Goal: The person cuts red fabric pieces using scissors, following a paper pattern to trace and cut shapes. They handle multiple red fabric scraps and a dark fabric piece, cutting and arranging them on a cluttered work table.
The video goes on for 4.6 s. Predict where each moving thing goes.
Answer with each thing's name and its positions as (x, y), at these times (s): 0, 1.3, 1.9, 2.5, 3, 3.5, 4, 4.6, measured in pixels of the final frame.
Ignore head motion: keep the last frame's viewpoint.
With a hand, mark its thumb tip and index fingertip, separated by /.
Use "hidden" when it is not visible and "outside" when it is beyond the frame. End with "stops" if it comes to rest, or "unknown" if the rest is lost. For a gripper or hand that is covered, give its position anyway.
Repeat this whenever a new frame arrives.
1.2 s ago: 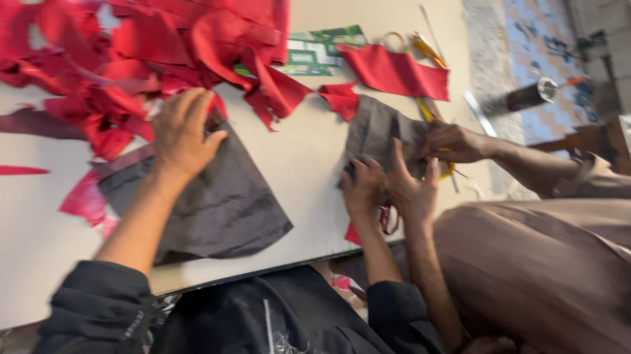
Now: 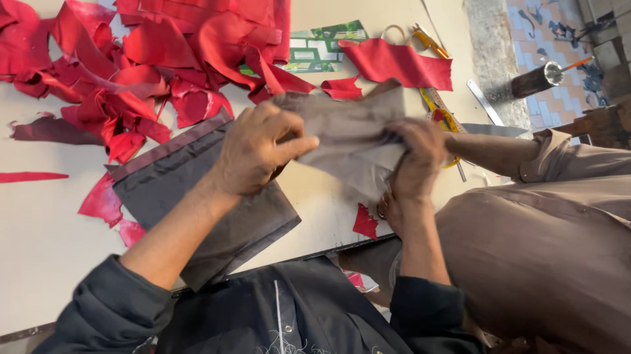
large dark fabric piece with maroon pocket: (202, 202) (214, 205) (199, 198) (199, 196) (208, 204) (199, 204) (203, 160) (211, 131)
smaller dark grey fabric piece: (347, 136) (329, 160) stops
left hand: (289, 149)/(305, 145) (217, 137)/(202, 114) (195, 135)/(179, 119) (197, 147)/(181, 143) (200, 151)/(185, 147) (180, 150)/(168, 144) (169, 125)/(164, 103) (169, 86)/(143, 55)
right hand: (387, 143)/(394, 129) (344, 158)/(374, 127) (290, 191)/(302, 157) (325, 223)/(336, 178) (356, 161)/(387, 131) (356, 171)/(387, 142) (269, 165)/(276, 125) (289, 102)/(274, 86)

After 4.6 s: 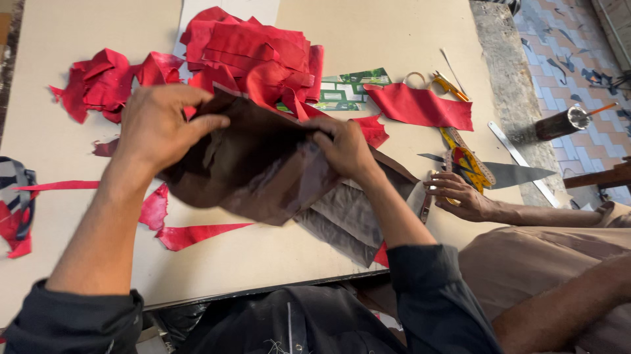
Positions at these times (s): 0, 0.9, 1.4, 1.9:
large dark fabric piece with maroon pocket: (251, 157) (279, 132) (278, 140) (275, 142)
left hand: (225, 120)/(209, 97) (276, 188)/(285, 178) (281, 199)/(290, 191) (291, 204)/(290, 199)
right hand: (318, 136)/(307, 123) (338, 141)/(321, 134) (333, 143)/(321, 139) (335, 149)/(319, 142)

